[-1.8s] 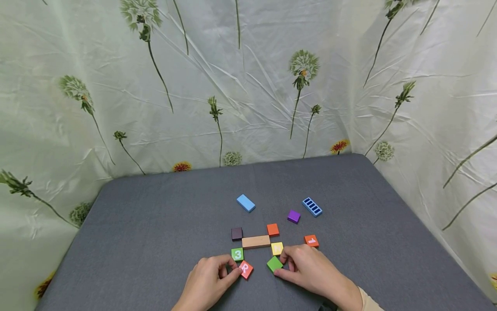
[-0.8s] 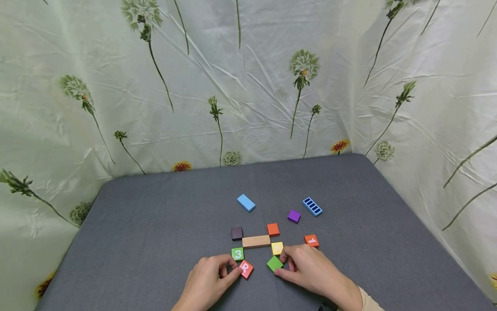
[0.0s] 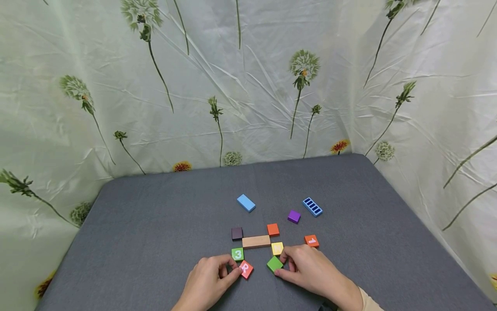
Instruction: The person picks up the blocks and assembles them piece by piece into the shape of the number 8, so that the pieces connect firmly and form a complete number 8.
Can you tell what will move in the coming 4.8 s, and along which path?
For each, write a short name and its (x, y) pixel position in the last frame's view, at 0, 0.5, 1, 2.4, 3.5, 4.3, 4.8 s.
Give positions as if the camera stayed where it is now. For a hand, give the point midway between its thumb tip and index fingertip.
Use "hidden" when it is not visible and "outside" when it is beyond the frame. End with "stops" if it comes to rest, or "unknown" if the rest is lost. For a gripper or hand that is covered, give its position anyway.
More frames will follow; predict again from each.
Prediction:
right hand: (276, 272) (277, 272) (287, 264) (312, 251) (317, 234) (318, 218) (319, 216)

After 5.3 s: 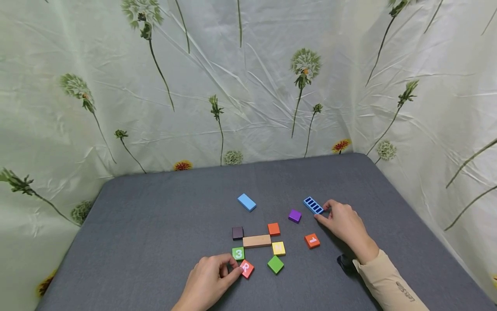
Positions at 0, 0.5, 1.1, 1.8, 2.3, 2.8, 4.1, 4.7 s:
blue rectangular block with dark stripes: (313, 206) (310, 209) (302, 223) (289, 241) (280, 254) (272, 267) (260, 289) (260, 289)
right hand: (320, 215) (319, 218) (310, 231) (298, 249) (289, 261) (281, 274) (270, 295) (270, 296)

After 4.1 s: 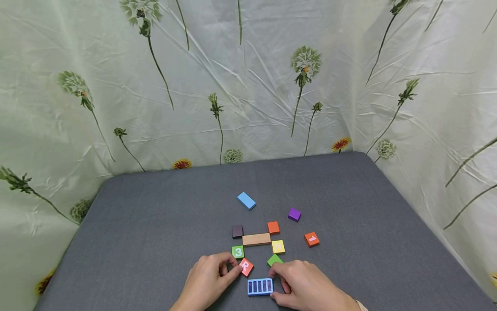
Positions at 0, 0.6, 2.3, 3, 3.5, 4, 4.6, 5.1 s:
blue rectangular block with dark stripes: (260, 287) (259, 287) (262, 278) stops
right hand: (269, 293) (270, 294) (270, 281) (269, 281) (269, 281) (269, 282) (271, 277) (280, 263)

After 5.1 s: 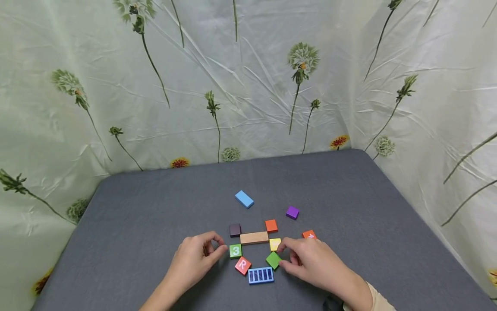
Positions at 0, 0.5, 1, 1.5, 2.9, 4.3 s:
bright purple square block: (292, 213) (292, 213) (292, 213) (293, 212) (292, 212) (257, 214)
left hand: (224, 250) (224, 235) (227, 234) stops
right hand: (278, 262) (292, 229) (299, 216) (294, 213) (295, 215) (258, 217)

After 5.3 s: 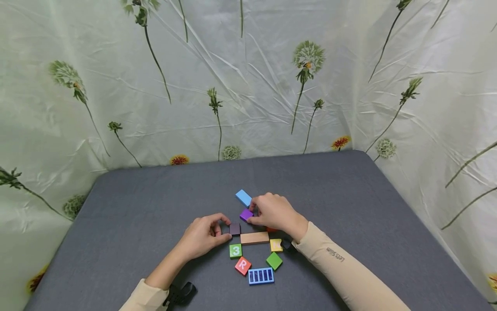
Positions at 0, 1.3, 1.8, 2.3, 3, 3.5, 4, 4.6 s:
right hand: (247, 218) (241, 219) (242, 218) (244, 215) (250, 214) (262, 212) (275, 210) (291, 215)

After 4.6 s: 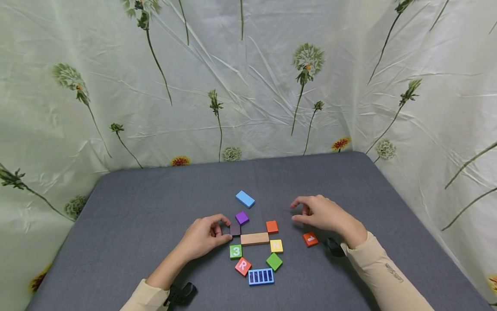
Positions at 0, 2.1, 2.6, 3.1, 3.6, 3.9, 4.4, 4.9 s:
red-orange square block with white 1: (311, 238) (307, 230) (302, 225) (298, 217) (284, 207) (276, 216) stops
right hand: (291, 216) (306, 234) (303, 226) (299, 219) (286, 209) (276, 207) (279, 210) (271, 232)

